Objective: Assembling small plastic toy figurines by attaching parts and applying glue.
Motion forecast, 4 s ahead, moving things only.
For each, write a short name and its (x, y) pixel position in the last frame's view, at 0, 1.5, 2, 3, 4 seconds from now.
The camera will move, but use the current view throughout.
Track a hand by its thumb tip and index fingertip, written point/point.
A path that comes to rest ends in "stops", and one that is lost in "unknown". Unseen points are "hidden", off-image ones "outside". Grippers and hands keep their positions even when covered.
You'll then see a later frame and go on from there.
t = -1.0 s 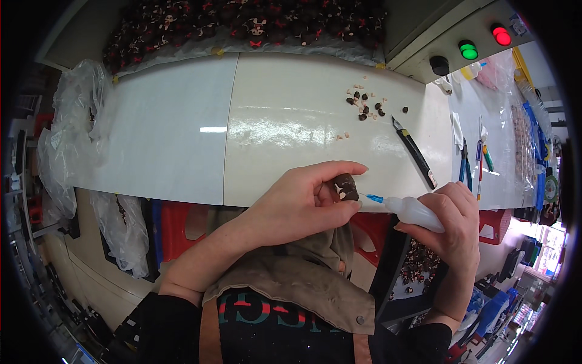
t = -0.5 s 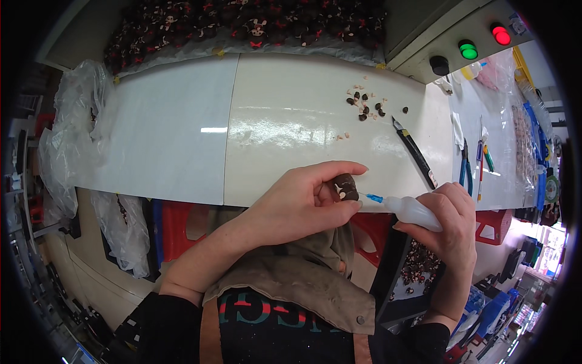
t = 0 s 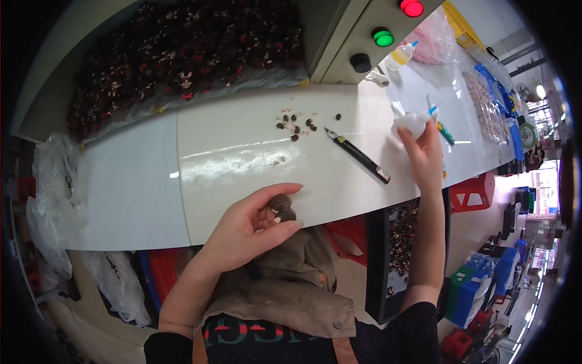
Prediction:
dark brown toy figurine: (282, 208) (300, 212) (302, 211) (339, 202) (344, 199)
white glue bottle with blue nozzle: (411, 125) (395, 124) stops
left hand: (296, 225)/(298, 189) (312, 228)/(307, 206) (311, 230)/(309, 201) (299, 218)/(302, 210) (301, 221)/(301, 217)
right hand: (401, 131)/(407, 116) (297, 223)/(309, 206) (298, 222)/(310, 206) (337, 215)/(353, 189) (340, 214)/(358, 184)

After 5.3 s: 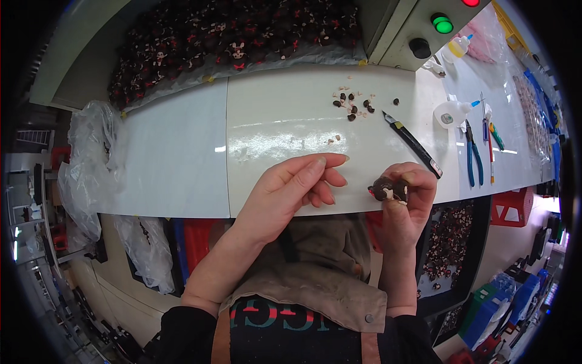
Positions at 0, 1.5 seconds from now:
left hand: (316, 161)/(338, 160) (205, 180)/(281, 247)

